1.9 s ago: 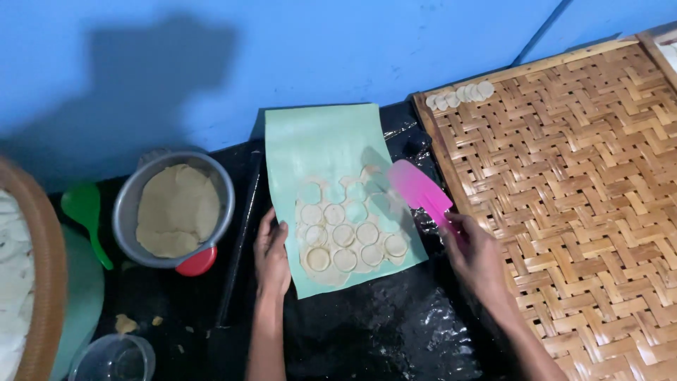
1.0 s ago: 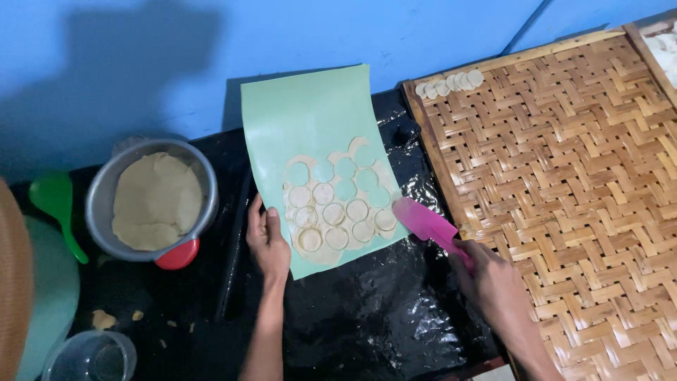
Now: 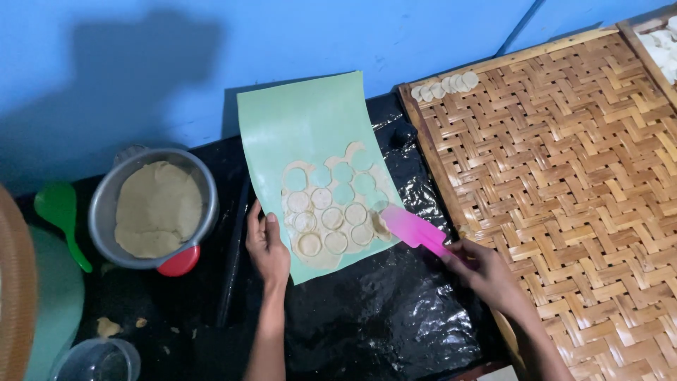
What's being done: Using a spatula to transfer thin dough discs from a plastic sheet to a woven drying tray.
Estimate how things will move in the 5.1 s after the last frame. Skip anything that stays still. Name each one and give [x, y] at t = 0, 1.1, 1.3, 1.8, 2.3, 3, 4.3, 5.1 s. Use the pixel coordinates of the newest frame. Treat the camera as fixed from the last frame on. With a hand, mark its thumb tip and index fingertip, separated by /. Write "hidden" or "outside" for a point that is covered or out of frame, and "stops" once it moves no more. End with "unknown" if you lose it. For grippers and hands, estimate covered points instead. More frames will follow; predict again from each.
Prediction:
pink spatula: [422, 233] [435, 240] [431, 241] [421, 242] [429, 256] [419, 244] stops
right hand: [449, 260]/[449, 254] [456, 268]/[460, 253] [458, 271]/[458, 255] [460, 271]/[452, 251] [460, 275]/[450, 254] [451, 271]/[444, 249] [437, 266]/[433, 247] [440, 270]/[439, 252]

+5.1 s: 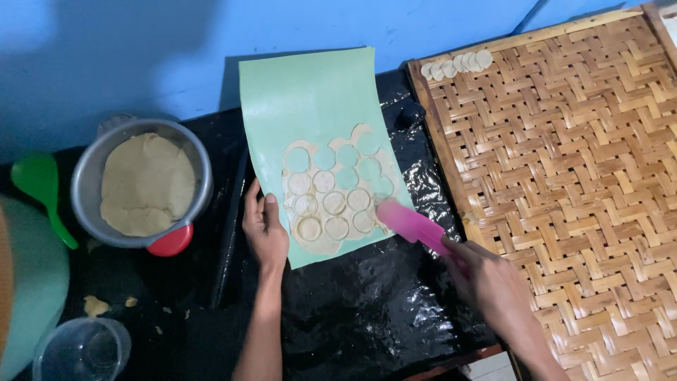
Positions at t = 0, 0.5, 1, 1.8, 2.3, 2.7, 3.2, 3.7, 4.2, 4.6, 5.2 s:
pink spatula: [421, 230] [448, 221] [435, 223] [441, 199] [425, 193] [419, 237] [413, 226] [414, 224] [416, 226] [420, 225] [410, 239]
thin dough disc: [385, 209] [385, 209] [387, 211] [403, 180] [381, 163] [385, 169] stops
right hand: [446, 259]/[446, 241] [472, 255]/[477, 237] [457, 250]/[461, 235] [458, 236]/[455, 226] [457, 236]/[455, 208] [457, 272]/[449, 248] [443, 258]/[439, 237] [441, 255]/[437, 237] [448, 259]/[446, 240] [451, 256]/[450, 236] [449, 268]/[443, 248]

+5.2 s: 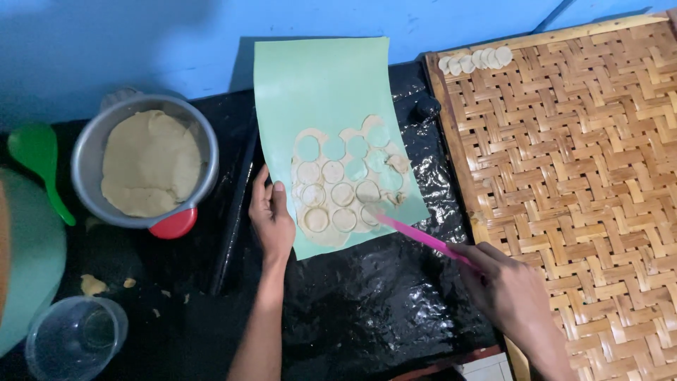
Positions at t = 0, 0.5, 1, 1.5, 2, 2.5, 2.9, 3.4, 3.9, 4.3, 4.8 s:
pink spatula: [421, 237] [420, 249] [413, 249] [431, 224] [424, 219] [416, 218] [439, 216] [423, 225] [418, 228] [423, 222] [434, 224]
right hand: [460, 269]/[454, 248] [453, 273]/[447, 253] [442, 276]/[428, 251] [457, 258]/[460, 237] [453, 253]/[453, 232] [448, 254]/[445, 233] [465, 251]/[472, 232] [448, 251]/[454, 236] [447, 259]/[443, 248] [448, 255]/[439, 251] [459, 255]/[467, 243]

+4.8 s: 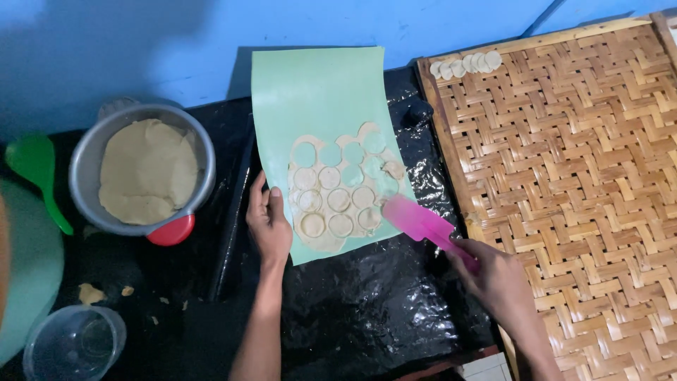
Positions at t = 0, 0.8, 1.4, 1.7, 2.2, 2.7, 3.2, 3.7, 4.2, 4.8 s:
pink spatula: [427, 225] [408, 232] [411, 241] [415, 243] [409, 242] [435, 222] [414, 232] [410, 232] [393, 250] [435, 232]
thin dough disc: [369, 218] [366, 222] [378, 223] [385, 227] [376, 223] [382, 217] stops
right hand: [452, 255]/[460, 244] [436, 257]/[430, 251] [439, 269]/[432, 269] [445, 271]/[434, 271] [440, 268]/[429, 264] [455, 259]/[458, 240] [438, 266]/[440, 245] [434, 265]/[435, 245] [432, 280]/[419, 255] [461, 266]/[463, 245]

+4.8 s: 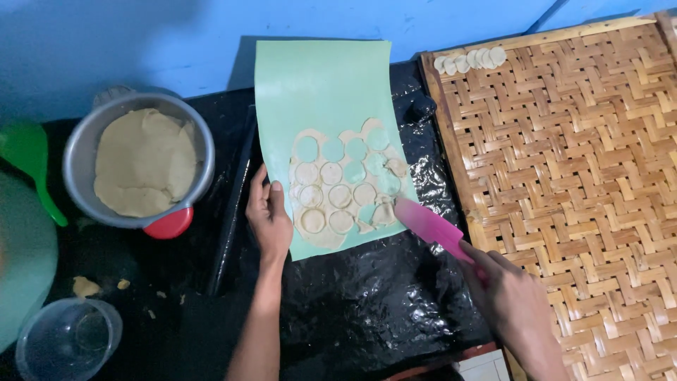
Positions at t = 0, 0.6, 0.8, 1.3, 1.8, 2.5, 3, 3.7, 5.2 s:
pink spatula: [437, 230] [442, 224] [432, 217] [423, 224] [450, 198] [435, 213] [439, 213] [488, 162] [553, 78]
thin dough disc: [383, 214] [383, 214] [383, 214] [386, 214] [415, 181] [402, 195] [410, 192] [461, 133] [523, 55]
left hand: [277, 184]/[267, 163] [276, 184]/[267, 164] [277, 184]/[267, 164] [277, 185]/[268, 165] [278, 185]/[269, 165] [391, 203]/[391, 190] [412, 206]/[400, 202] [401, 222]/[393, 210] [388, 202]/[385, 198]
right hand: [463, 265]/[465, 244] [466, 255]/[469, 235] [456, 247]/[460, 229] [455, 251]/[448, 239] [481, 232]/[471, 226] [468, 244]/[456, 239] [469, 245]/[457, 240] [503, 199]/[497, 192] [552, 105]/[564, 94]

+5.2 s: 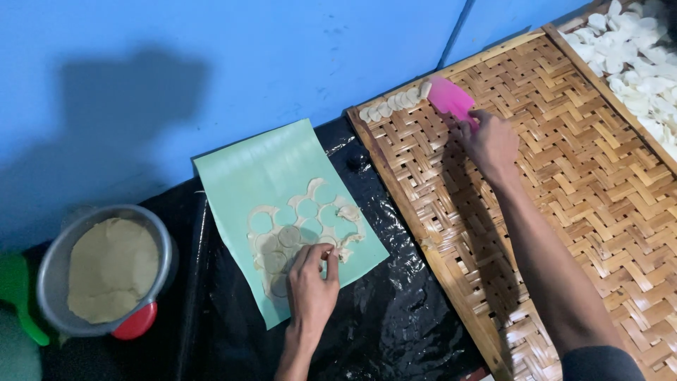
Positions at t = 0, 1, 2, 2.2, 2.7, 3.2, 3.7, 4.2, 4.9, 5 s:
pink spatula: [456, 103] [374, 233] [377, 253] [370, 246] [374, 246] [369, 250] [411, 185] [454, 99] [459, 99] [460, 97]
thin dough disc: [321, 251] [321, 251] [321, 251] [321, 251] [321, 251] [327, 247] [374, 168] [427, 81] [426, 87] [426, 87]
left hand: [335, 253]/[332, 249] [234, 248]/[236, 245] [229, 255]/[229, 249] stops
right hand: [463, 124]/[471, 112] [404, 264]/[405, 244] [414, 281]/[407, 258] [404, 271]/[398, 252] [404, 273]/[402, 253] [399, 270]/[401, 257] [436, 217]/[433, 213] [463, 123]/[467, 120] [464, 121]/[473, 115] [460, 126]/[477, 112]

